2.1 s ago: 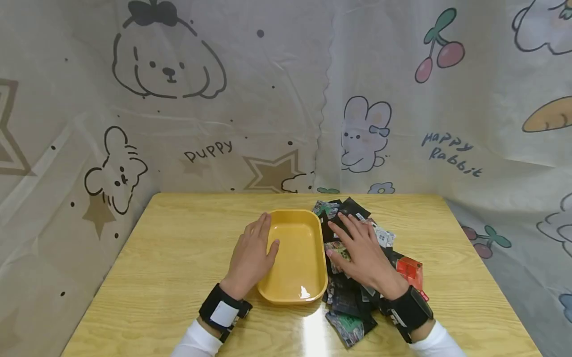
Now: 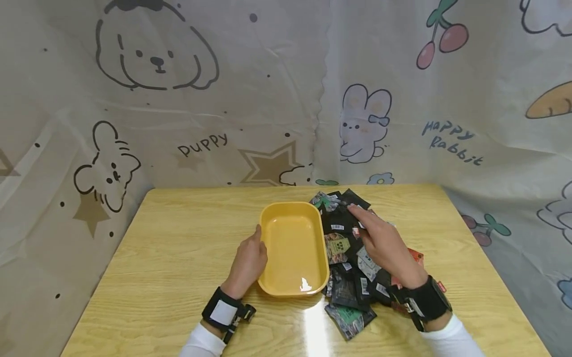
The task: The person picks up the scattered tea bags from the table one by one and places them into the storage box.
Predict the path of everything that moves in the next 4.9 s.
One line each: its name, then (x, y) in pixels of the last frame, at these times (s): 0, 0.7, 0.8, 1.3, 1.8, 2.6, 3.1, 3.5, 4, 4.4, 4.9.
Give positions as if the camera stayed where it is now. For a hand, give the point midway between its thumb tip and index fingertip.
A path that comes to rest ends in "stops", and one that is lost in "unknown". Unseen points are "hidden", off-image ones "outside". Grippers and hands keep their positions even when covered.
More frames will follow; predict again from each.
bright red tea bag: (416, 259) (416, 259) (416, 259) (416, 259) (416, 259) (398, 252) (358, 210) (289, 210) (293, 236) stops
right hand: (346, 216) (280, 226) (286, 223) (366, 228) (386, 261) (391, 247) (356, 207) (296, 212) (323, 215) (381, 253) (398, 282)

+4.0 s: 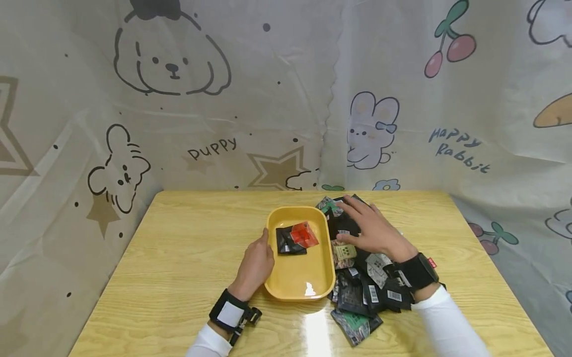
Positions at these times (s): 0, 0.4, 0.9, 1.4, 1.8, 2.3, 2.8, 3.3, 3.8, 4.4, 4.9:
red and black tea bag: (425, 298) (425, 298) (421, 290) (428, 275) (368, 228) (295, 206) (288, 237) stops
bright red tea bag: hidden hidden hidden hidden (380, 252) (380, 252) (380, 252) (380, 252) (406, 270) (372, 215) (304, 211)
right hand: (331, 219) (388, 259) (404, 288) (415, 271) (369, 232) (296, 206) (314, 226) (388, 267) (394, 270) (366, 220) (297, 215)

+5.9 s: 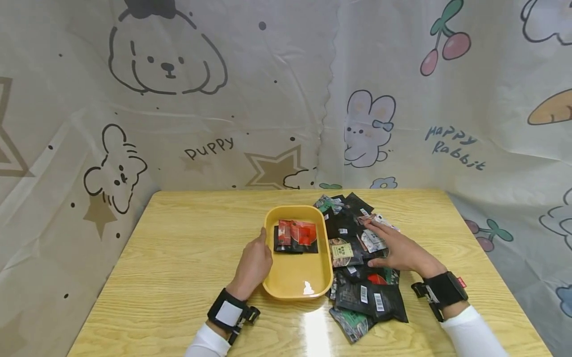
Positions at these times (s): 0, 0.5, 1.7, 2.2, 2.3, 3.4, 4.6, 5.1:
white patterned tea bag: (372, 241) (373, 243) (287, 233) (298, 250) stops
white patterned tea bag: (384, 222) (384, 222) (384, 222) (384, 222) (384, 222) (385, 234) (279, 239) (282, 245)
right hand: (357, 241) (359, 242) (286, 223) (330, 214) (349, 211) (377, 225) (279, 234) (339, 205)

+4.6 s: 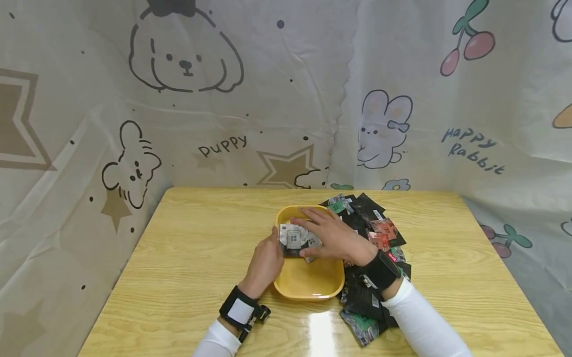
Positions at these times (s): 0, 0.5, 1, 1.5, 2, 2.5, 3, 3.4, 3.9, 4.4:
pale red and black tea bag: (379, 241) (379, 241) (379, 241) (378, 243) (377, 232) (380, 205) (315, 200) (303, 231) stops
right hand: (291, 233) (351, 206) (362, 243) (365, 243) (370, 232) (371, 206) (312, 205) (316, 222) (367, 230) (373, 235)

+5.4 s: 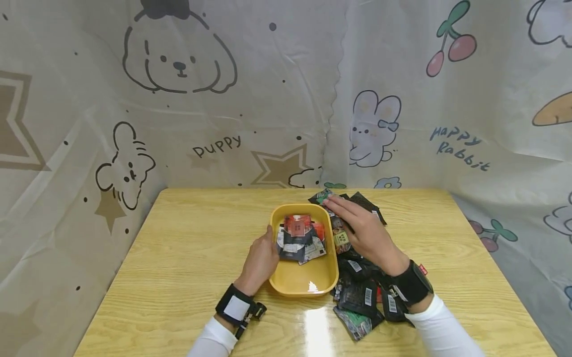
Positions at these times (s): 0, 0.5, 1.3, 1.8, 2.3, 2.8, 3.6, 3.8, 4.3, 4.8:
pale red and black tea bag: (331, 208) (313, 232) (304, 267) stops
black tea bag with barcode: (363, 209) (363, 209) (363, 209) (364, 217) (369, 215) (345, 195) (292, 236) (283, 237) stops
right hand: (326, 210) (302, 224) (348, 210) (351, 217) (362, 213) (339, 197) (300, 221) (320, 200) (344, 208) (356, 208)

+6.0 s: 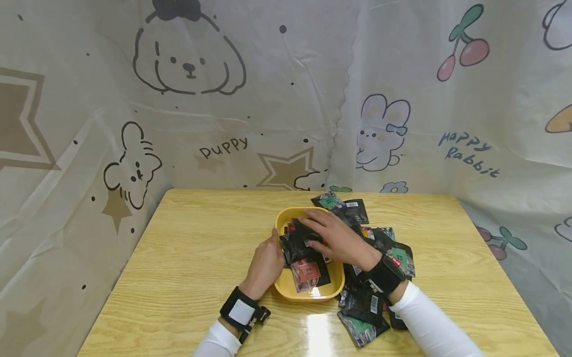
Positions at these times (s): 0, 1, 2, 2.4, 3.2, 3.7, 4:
white and black tea bag: hidden (340, 218) (348, 217) (341, 200) (294, 236) stops
right hand: (300, 228) (324, 219) (342, 217) (334, 199) (309, 216) (347, 215) (350, 217)

